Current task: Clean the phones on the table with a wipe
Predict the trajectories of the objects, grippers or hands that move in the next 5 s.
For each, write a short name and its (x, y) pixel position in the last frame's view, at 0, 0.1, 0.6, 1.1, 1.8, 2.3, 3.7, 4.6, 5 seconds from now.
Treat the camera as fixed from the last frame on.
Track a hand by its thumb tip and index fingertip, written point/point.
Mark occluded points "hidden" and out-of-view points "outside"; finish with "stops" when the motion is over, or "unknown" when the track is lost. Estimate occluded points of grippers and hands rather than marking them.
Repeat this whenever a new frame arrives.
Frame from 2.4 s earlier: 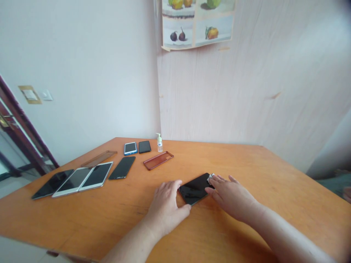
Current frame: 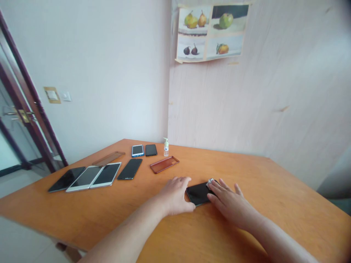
small white wipe: (211, 183) (214, 181) (219, 183) (219, 185) (200, 191) (213, 184) (208, 178) (198, 183) (193, 186)
left hand: (194, 208)/(192, 182) (193, 206)/(192, 182) (192, 203)/(192, 184) (191, 203)/(192, 185) (188, 201)/(192, 184) (188, 201)/(191, 183) (192, 203)/(190, 176) stops
right hand: (208, 197)/(206, 186) (211, 194)/(209, 184) (214, 196)/(214, 185) (213, 202)/(213, 188) (204, 211)/(199, 194) (211, 198)/(210, 187) (206, 191)/(205, 179) unknown

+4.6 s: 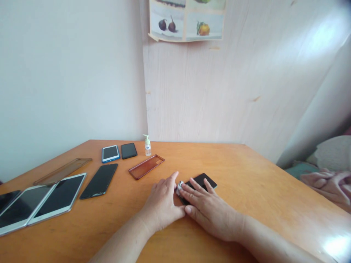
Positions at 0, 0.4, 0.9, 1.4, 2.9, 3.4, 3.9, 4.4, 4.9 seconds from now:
small white wipe: (188, 184) (183, 189) (191, 187) (196, 191) (205, 176) (203, 173) (201, 173) (204, 174) (203, 177)

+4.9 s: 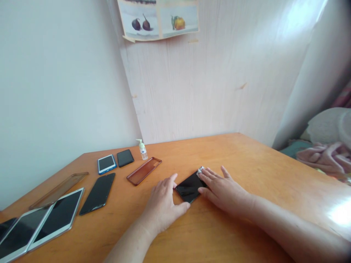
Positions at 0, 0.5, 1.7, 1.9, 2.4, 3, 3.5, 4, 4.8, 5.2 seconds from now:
small white wipe: (201, 172) (203, 180) (204, 171) (180, 191) (181, 191) (182, 190) (179, 191) (178, 190) (204, 172) (200, 183)
left hand: (185, 204)/(177, 176) (185, 204)/(178, 177) (177, 203)/(177, 178) (176, 203)/(178, 178) (186, 206)/(177, 177) stops
right hand: (199, 191)/(196, 176) (203, 205)/(198, 186) (203, 188)/(199, 175) (193, 213)/(181, 193) unknown

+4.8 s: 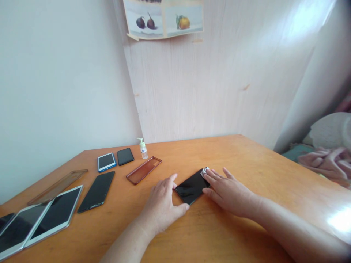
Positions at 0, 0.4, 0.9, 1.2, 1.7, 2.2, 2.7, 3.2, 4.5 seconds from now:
teal smartphone with black screen: (194, 187) (194, 187) (196, 186) (195, 187) (195, 187) (196, 186) (194, 178) (196, 184) (194, 186)
small white wipe: (205, 173) (200, 185) (199, 187) (199, 187) (208, 184) (210, 180) (208, 170) (209, 170) (204, 172)
left hand: (184, 206)/(177, 176) (184, 206)/(178, 178) (187, 208)/(185, 185) (187, 207)/(184, 184) (176, 186)/(172, 179) (190, 205)/(186, 187) (182, 185)/(184, 192) (184, 189)/(182, 196) (185, 194)/(182, 201)
right hand: (204, 193)/(200, 176) (207, 209)/(197, 189) (206, 208)/(196, 192) (207, 200)/(198, 189) (215, 182)/(212, 183) (216, 178)/(213, 180) (213, 168)/(207, 169) (210, 168)/(209, 173) (206, 174)/(201, 173)

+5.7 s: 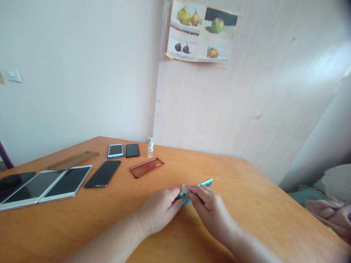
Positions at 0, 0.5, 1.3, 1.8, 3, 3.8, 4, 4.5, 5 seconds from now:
teal smartphone with black screen: (195, 194) (192, 195) (197, 193) (198, 193) (194, 191) (190, 189) stops
small white wipe: (185, 191) (199, 184) (186, 191) (183, 195) (208, 186) (185, 181) (198, 177) stops
left hand: (183, 200)/(182, 205) (184, 201)/(180, 207) (185, 202)/(182, 207) (185, 201)/(186, 206) (183, 198)/(176, 205) (182, 193)/(180, 196) (182, 192)/(179, 197) (183, 192)/(181, 197) (181, 192)/(180, 193)
right hand: (192, 193)/(185, 191) (202, 185)/(196, 185) (195, 193)/(187, 191) (191, 196)/(183, 193) (210, 187)/(209, 192) (190, 201)/(182, 183) (197, 192)/(193, 177) stops

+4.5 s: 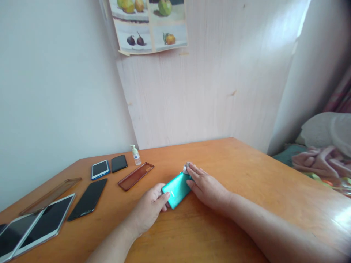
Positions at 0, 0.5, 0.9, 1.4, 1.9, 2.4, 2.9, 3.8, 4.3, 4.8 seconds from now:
teal smartphone with black screen: (178, 188) (178, 187) (176, 187) (176, 185) (176, 186) (172, 191) (176, 195) (179, 212) (179, 212) (179, 216)
small white wipe: (186, 168) (188, 169) (186, 174) (185, 175) (181, 184) (181, 188) (183, 187) (186, 202) (183, 221) (172, 188)
left hand: (172, 192)/(173, 196) (171, 192)/(173, 193) (171, 191)/(172, 191) (170, 190)/(171, 190) (170, 192)/(170, 185) (166, 199)/(168, 197) (169, 206)/(168, 207) (181, 229)/(171, 183) (182, 240)/(173, 186) (181, 244)/(171, 183)
right hand: (187, 185)/(182, 171) (187, 186)/(184, 171) (185, 192)/(182, 175) (185, 196)/(182, 178) (187, 196)/(179, 190) (187, 189)/(184, 193) (187, 186)/(183, 187) (187, 196)/(189, 199) (195, 243)/(181, 227) (178, 199)/(171, 187)

